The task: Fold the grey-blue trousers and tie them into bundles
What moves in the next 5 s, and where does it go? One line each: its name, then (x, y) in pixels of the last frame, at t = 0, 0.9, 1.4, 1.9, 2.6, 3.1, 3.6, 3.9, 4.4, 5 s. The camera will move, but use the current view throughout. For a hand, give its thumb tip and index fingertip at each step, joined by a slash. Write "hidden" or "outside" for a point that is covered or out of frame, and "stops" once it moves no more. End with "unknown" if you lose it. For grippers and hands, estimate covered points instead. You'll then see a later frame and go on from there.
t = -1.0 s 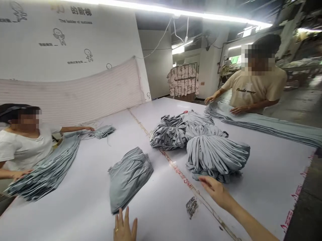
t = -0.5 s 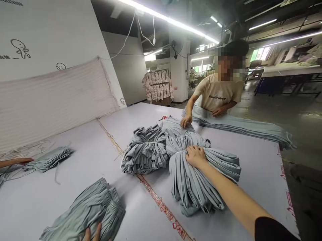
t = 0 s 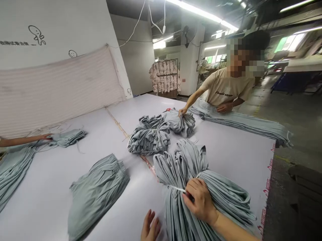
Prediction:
large bundle of grey-blue trousers: (199, 191) (201, 205) (219, 231) outside stops
white fabric tie strip: (179, 189) (192, 214) outside outside outside outside outside outside (175, 236) (135, 207)
left hand: (153, 216)/(150, 211) outside outside/(188, 222) (199, 235)/(193, 222) (182, 222)/(187, 227) (186, 226)/(186, 222) outside/(186, 229) (172, 222)/(170, 217) (142, 231)/(140, 237) (95, 225)/(95, 227)
right hand: (185, 191)/(189, 197) (180, 229)/(184, 235) (218, 223)/outside (205, 240)/outside outside outside (198, 239)/outside outside (309, 195)/(307, 212) (237, 171)/(233, 165)

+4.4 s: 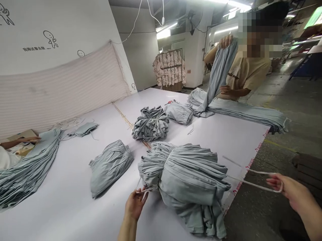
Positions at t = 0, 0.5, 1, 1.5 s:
white fabric tie strip: (160, 184) (135, 170) (163, 164) (159, 164)
left hand: (141, 189)/(139, 191) (109, 182)/(108, 184) (161, 182)/(161, 178) (156, 175)/(158, 177)
right hand: (271, 165)/(268, 177) (216, 149)/(216, 145) (165, 154)/(165, 156) (166, 149)/(166, 148)

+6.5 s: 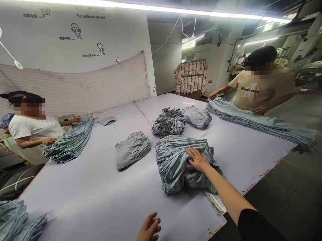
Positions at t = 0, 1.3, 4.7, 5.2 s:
large bundle of grey-blue trousers: (185, 163) (182, 157) stops
single pair of grey-blue trousers: hidden (186, 171) outside outside
left hand: (160, 209)/(158, 208) (187, 187)/(181, 173) outside outside
right hand: (191, 159)/(186, 150) (188, 169)/(187, 168) (160, 205)/(163, 204) (192, 193)/(191, 195)

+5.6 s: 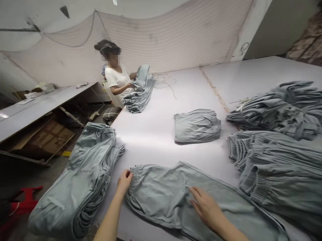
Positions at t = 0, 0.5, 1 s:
single pair of grey-blue trousers: (194, 201) (203, 204) (208, 208)
left hand: (133, 174)/(132, 174) (140, 184)/(140, 180) (156, 209)/(163, 206)
right hand: (195, 200)/(189, 192) (157, 180)/(157, 173) (162, 178)/(160, 177)

